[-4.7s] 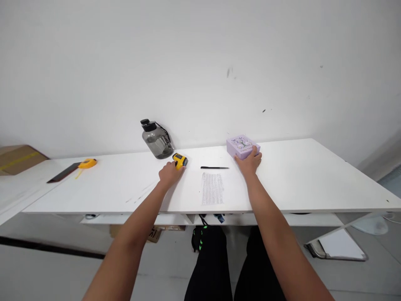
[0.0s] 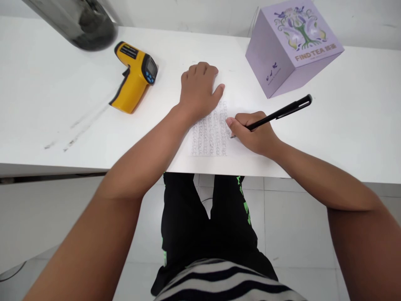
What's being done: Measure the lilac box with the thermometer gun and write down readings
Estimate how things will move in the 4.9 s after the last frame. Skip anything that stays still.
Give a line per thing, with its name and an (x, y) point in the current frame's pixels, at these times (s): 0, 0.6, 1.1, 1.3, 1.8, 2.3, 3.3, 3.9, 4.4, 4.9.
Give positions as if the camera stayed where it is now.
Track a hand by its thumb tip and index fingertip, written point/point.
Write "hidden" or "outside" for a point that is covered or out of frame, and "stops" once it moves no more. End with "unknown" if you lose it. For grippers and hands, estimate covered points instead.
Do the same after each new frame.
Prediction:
yellow infrared thermometer gun: (134, 77) (134, 77) (134, 77) (134, 77) (134, 77) (134, 77) (132, 63) (137, 60) (157, 1) (216, 58)
lilac tea box: (292, 48) (292, 48) (292, 48) (292, 48) (292, 48) (292, 48) (292, 50) (292, 50) (313, 25) (294, 14)
black pen: (272, 116) (273, 118) (275, 134) (268, 144) (249, 121) (231, 138) stops
left hand: (226, 87)/(226, 68) (224, 87)/(222, 77) (224, 87)/(220, 77) (221, 87)/(220, 76) (216, 78)/(216, 70) (184, 65)/(168, 37) (156, 85)/(119, 62) (154, 85)/(137, 74) (177, 22)/(175, 24) (230, 75)/(231, 63)
right hand: (224, 119)/(247, 135) (225, 120)/(249, 135) (230, 120)/(234, 137) (223, 124)/(226, 135) (246, 106)/(236, 91) (271, 81)/(287, 43) (280, 64)/(357, 31) (288, 65)/(348, 37) (360, 37)/(321, 50) (353, 35)/(291, 52)

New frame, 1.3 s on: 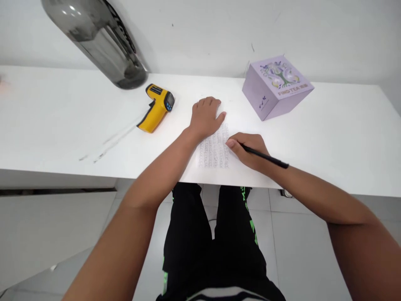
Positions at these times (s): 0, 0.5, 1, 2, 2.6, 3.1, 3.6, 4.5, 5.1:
yellow infrared thermometer gun: (157, 108) (157, 108) (157, 108) (157, 98) (161, 96) (182, 66) (220, 95) (222, 100) (222, 103)
lilac tea box: (276, 87) (276, 87) (276, 87) (274, 88) (274, 88) (286, 73) (271, 69) (264, 73) (261, 76)
black pen: (260, 154) (245, 138) (231, 149) stops
left hand: (223, 113)/(223, 105) (220, 107)/(219, 101) (196, 99)/(186, 82) (173, 112)/(148, 98) (171, 112)/(159, 105) (194, 76)/(192, 76) (229, 106)/(230, 98) (226, 98)/(234, 101) (226, 100)/(234, 101)
right hand: (225, 140)/(228, 150) (244, 126)/(236, 115) (261, 109)/(270, 85) (268, 97)/(321, 75) (274, 97)/(316, 78) (322, 80)/(299, 87) (313, 80)/(276, 88) (291, 86)/(271, 88) (292, 85)/(270, 88)

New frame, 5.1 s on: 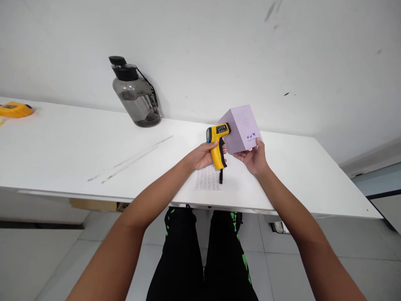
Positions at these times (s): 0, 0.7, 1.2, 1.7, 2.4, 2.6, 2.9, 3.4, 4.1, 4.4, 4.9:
yellow infrared thermometer gun: (217, 143) (217, 143) (217, 143) (217, 143) (217, 142) (211, 136) (205, 126) (195, 130) (191, 134) (189, 139) (189, 139)
lilac tea box: (240, 129) (240, 129) (240, 129) (240, 129) (240, 128) (240, 129) (250, 125) (248, 135) (251, 135) stops
black pen: (221, 174) (221, 174) (221, 174) (221, 174) (221, 174) (221, 174) (221, 174) (221, 174) (221, 174) (221, 174) (221, 154)
left hand: (219, 142)/(224, 142) (220, 141)/(225, 143) (220, 141)/(225, 144) (220, 141)/(226, 143) (221, 140)/(225, 142) (219, 138)/(217, 138) (206, 138)/(202, 126) (198, 139)/(192, 130) (199, 141)/(189, 138) (207, 134)/(198, 123) (221, 145)/(215, 136)
right hand: (257, 136)/(247, 136) (258, 136)/(246, 136) (258, 136)/(245, 137) (258, 136)/(245, 137) (257, 136)/(245, 137) (260, 135)/(246, 136) (262, 135)/(262, 133) (248, 145)/(262, 132) (248, 144)/(261, 132) (225, 154)/(222, 148) (228, 158)/(224, 158)

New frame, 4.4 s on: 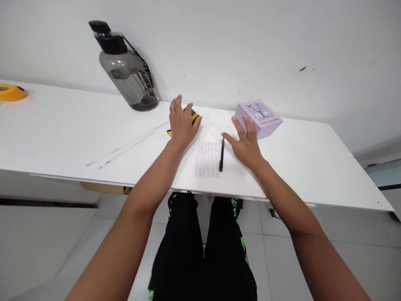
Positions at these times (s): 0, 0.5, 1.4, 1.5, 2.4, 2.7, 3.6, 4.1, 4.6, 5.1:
black pen: (222, 155) (220, 140) (239, 150) (238, 146) (242, 151) stops
left hand: (206, 118)/(197, 106) (221, 131)/(215, 121) (223, 142)/(217, 125) (223, 142)/(217, 126) (220, 139)/(215, 125) stops
right hand: (226, 141)/(222, 134) (229, 146)/(225, 145) (235, 156)/(247, 160) (236, 154)/(249, 158) (219, 149)/(227, 162) stops

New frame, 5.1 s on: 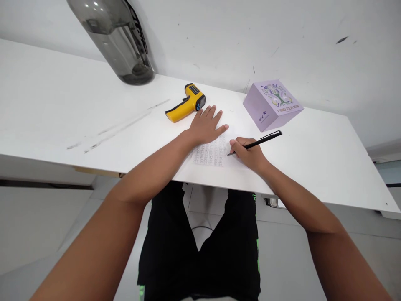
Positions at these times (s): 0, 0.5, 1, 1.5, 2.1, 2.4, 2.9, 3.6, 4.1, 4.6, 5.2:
yellow infrared thermometer gun: (188, 104) (188, 104) (188, 104) (193, 98) (194, 97) (207, 93) (239, 107) (225, 107) (221, 107) stops
lilac tea box: (272, 105) (272, 105) (272, 105) (272, 105) (272, 107) (267, 106) (274, 92) (270, 92) (261, 97) stops
black pen: (255, 144) (257, 144) (255, 159) (240, 145) (231, 144) stops
left hand: (229, 126)/(223, 111) (227, 127)/(221, 111) (221, 117)/(219, 107) (200, 111)/(185, 98) (202, 111)/(187, 99) (201, 111)/(197, 87) (233, 130)/(237, 115) (235, 106)/(237, 115) (231, 104)/(233, 113) stops
right hand: (228, 140)/(234, 155) (227, 142)/(233, 157) (226, 147)/(225, 152) (244, 138)/(237, 128) (263, 116)/(301, 102) (269, 114)/(290, 105) (302, 105)/(266, 109) (279, 112)/(266, 106) (271, 114)/(255, 112) stops

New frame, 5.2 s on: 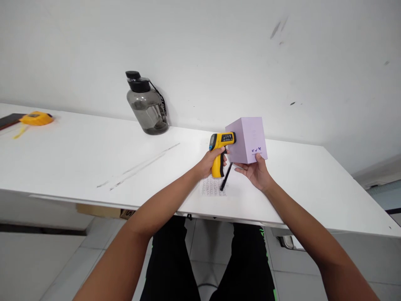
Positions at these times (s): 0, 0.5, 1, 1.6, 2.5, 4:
yellow infrared thermometer gun: (219, 150) (219, 149) (218, 148) (209, 139) (210, 144) (203, 148)
lilac tea box: (246, 140) (246, 140) (247, 139) (271, 130) (261, 143) (255, 144)
black pen: (226, 176) (226, 176) (226, 176) (226, 176) (226, 176) (252, 183)
left hand: (226, 147)/(227, 153) (226, 148)/(228, 153) (226, 147)/(228, 148) (209, 131)/(212, 140) (216, 153)/(207, 149) (227, 162)/(230, 152)
right hand: (256, 152)/(245, 149) (255, 151)/(244, 150) (258, 150)/(248, 147) (275, 144)/(278, 141) (254, 153)/(272, 139) (238, 170)/(250, 177)

